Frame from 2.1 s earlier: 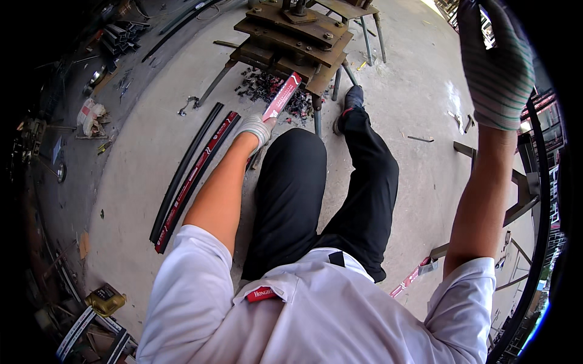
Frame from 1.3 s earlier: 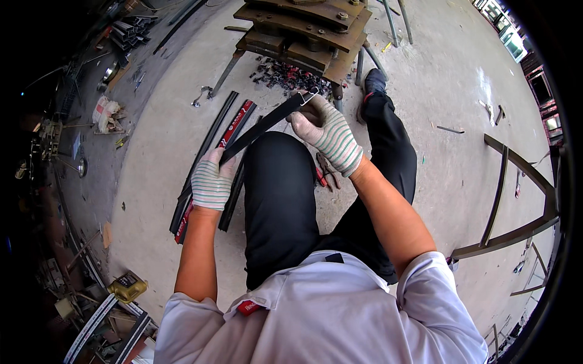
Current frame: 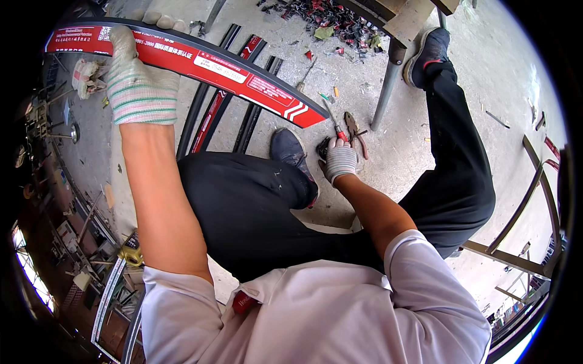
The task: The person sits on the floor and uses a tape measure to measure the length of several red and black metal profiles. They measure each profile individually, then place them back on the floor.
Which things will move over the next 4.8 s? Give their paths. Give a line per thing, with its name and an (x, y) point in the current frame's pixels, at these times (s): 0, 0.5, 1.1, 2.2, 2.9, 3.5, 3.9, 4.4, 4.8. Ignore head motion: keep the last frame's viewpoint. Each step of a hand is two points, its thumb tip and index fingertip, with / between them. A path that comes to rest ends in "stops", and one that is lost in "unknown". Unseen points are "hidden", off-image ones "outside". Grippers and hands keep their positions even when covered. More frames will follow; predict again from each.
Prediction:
red and black curved metal profile: (159, 51) (165, 37) (309, 31) (311, 39) (162, 22) outside outside outside outside
black tape measure with green blade: (325, 148) (341, 124) (366, 101) (379, 90) (382, 108) (354, 48) (347, 39) (348, 40) (339, 42)
left hand: (120, 25)/(141, 18) (165, 4)/(167, 5) (332, 62)/(323, 52) (342, 69)/(339, 61) outside/(208, 2) outside/(273, 8) outside/(270, 3) outside/(274, 5) outside/(265, 4)
right hand: (324, 161)/(338, 142) (326, 129)/(341, 121) (354, 131)/(353, 74) (366, 104)/(353, 62) (367, 84)/(359, 83) outside/(311, 0) outside outside outside

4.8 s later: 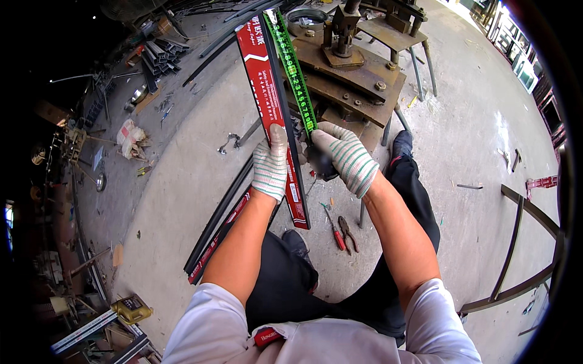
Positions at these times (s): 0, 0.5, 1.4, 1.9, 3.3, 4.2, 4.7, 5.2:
red and black curved metal profile: (277, 127) (215, 146) (206, 155) (200, 154) (196, 155) stops
black tape measure with green blade: (322, 160) (348, 201) (354, 197) stops
left hand: (273, 126)/(290, 139) (189, 130)/(206, 125) (166, 138)/(190, 135) (165, 140)/(187, 137) (165, 141)/(181, 134) stops
right hand: (312, 133)/(304, 137) (341, 197)/(341, 196) (349, 194)/(349, 187) (354, 191)/(351, 188) (349, 190)/(349, 188) stops

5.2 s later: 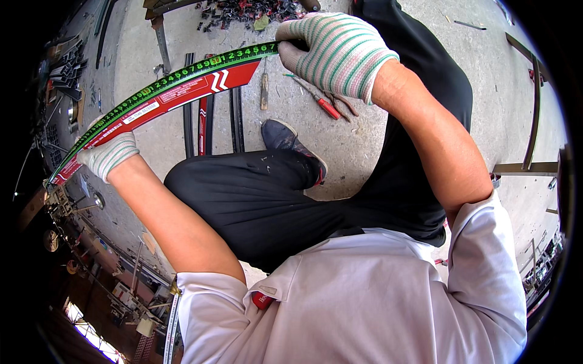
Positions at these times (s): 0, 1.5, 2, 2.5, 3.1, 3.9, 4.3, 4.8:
right hand: (283, 47)/(282, 40) (285, 46)/(285, 39) (285, 46)/(284, 36) (285, 46)/(283, 33) (284, 47)/(283, 37) (283, 47)/(284, 38) (289, 43)/(295, 42) (284, 47)/(283, 37)

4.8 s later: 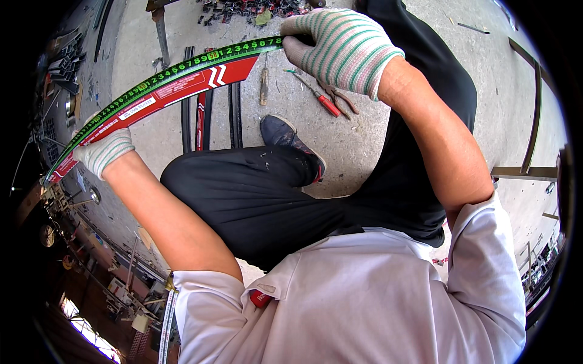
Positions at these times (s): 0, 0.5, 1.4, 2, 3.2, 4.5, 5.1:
red and black curved metal profile: (108, 126) (107, 126) (107, 127) (107, 127) (113, 120) (121, 168) (95, 178)
black tape measure with green blade: (302, 41) (302, 41) (301, 41) (301, 41) (310, 41) (355, 187) (386, 217)
left hand: (75, 144)/(79, 127) (75, 146)/(79, 126) (74, 147)/(79, 127) (69, 156)/(81, 121) (73, 145)/(81, 126) (137, 167)/(158, 130) (137, 183)/(182, 157)
right hand: (287, 41)/(287, 31) (287, 41)/(287, 32) (295, 36)/(304, 47) (293, 34)/(305, 50) (294, 42)/(297, 35) (315, 167)/(314, 168) (368, 198)/(364, 202)

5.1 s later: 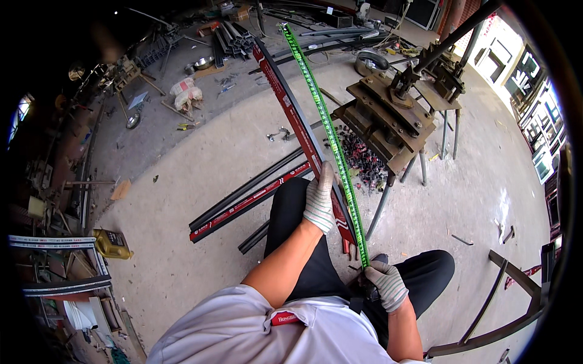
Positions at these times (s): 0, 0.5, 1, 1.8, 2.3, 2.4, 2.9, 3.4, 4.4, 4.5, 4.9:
red and black curved metal profile: (303, 136) (317, 134) (318, 134) (318, 136) (306, 141) stops
black tape measure with green blade: (370, 287) (370, 281) (371, 278) (371, 276) (379, 254) (380, 256) (380, 251) stops
left hand: (326, 164)/(336, 179) (326, 167)/(343, 188) (332, 169)/(344, 184) (330, 168)/(344, 183) (312, 149)/(317, 153) (314, 149)/(310, 148) (320, 149)/(316, 146) (317, 148)/(310, 145) (318, 148)/(311, 145) unknown
right hand: (367, 269)/(361, 273) (364, 264)/(360, 268) (367, 260)/(361, 264) (367, 259)/(362, 262) (373, 248)/(365, 251) (372, 252)/(365, 252) (372, 246)/(370, 245) stops

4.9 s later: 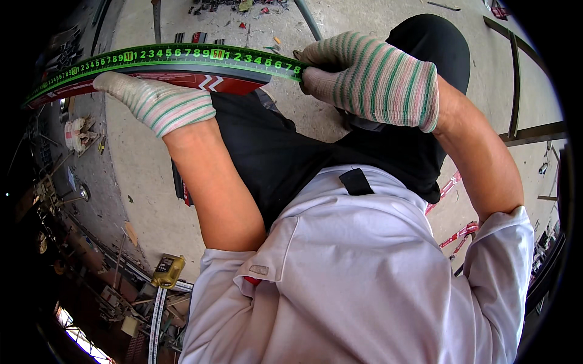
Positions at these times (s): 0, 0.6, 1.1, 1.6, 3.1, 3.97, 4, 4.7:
red and black curved metal profile: (95, 85) (93, 84) (93, 82) (94, 83) (101, 85) (164, 95) (175, 92) (197, 61)
black curved metal profile with red side: (193, 45) (193, 45) (193, 45) (193, 45) (193, 45) (193, 45) (193, 45) (146, 86)
left hand: (94, 81)/(120, 64) (91, 80)/(114, 65) (93, 81)/(116, 66) (93, 80)/(117, 67) (92, 95)/(139, 68) (227, 136)/(226, 139) (234, 139)/(233, 141) (233, 118)/(221, 121)
right hand: (300, 85)/(299, 73) (299, 81)/(297, 68) (298, 79)/(298, 62) (297, 80)/(297, 62) (307, 66)/(310, 74) (309, 68)/(311, 76) (308, 68)/(310, 77) (306, 69)/(305, 78)

